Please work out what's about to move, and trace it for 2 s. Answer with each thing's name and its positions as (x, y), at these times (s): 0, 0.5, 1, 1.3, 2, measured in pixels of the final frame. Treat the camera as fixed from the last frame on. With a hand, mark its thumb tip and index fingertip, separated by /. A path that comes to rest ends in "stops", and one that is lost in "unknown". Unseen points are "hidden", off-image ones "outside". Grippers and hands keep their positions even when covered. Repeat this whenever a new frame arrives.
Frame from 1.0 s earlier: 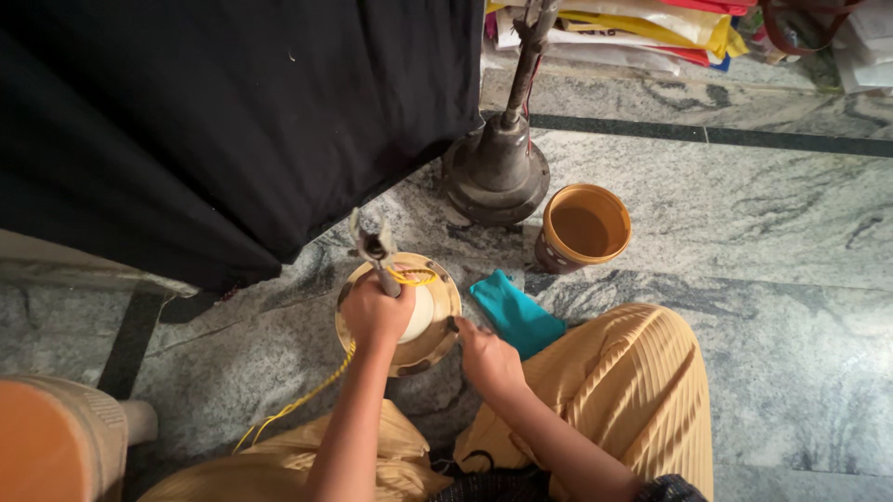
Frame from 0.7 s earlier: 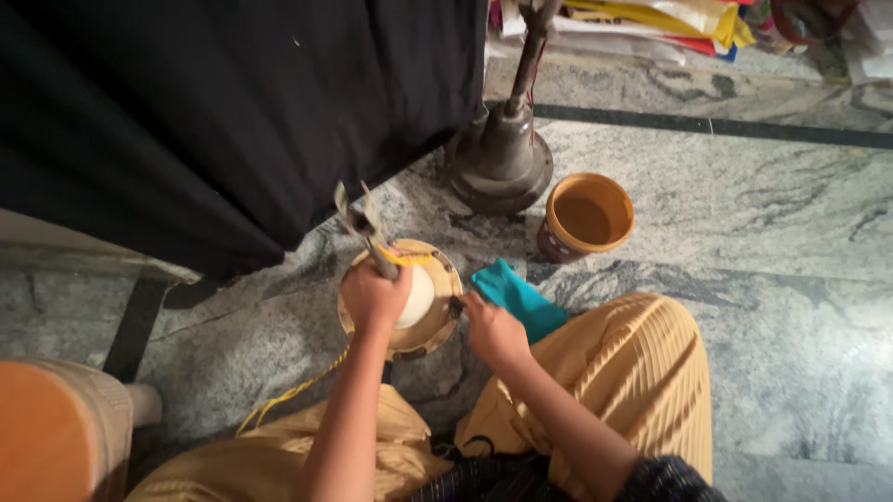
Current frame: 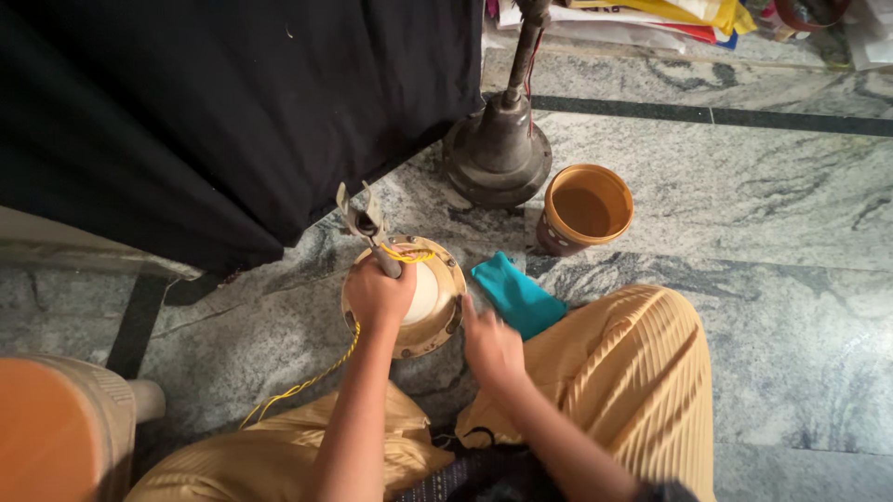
small dark cleaning brush: (463, 303) (454, 281) (445, 259) (473, 264) (467, 272)
left hand: (405, 249)/(396, 267) (409, 259)/(394, 275) (419, 263)/(416, 258) (414, 275)/(418, 275) (415, 274)/(418, 272)
right hand: (476, 326)/(467, 294) (461, 300)/(456, 269) (459, 273)/(448, 248) (468, 266)/(469, 253) (462, 278)/(457, 264)

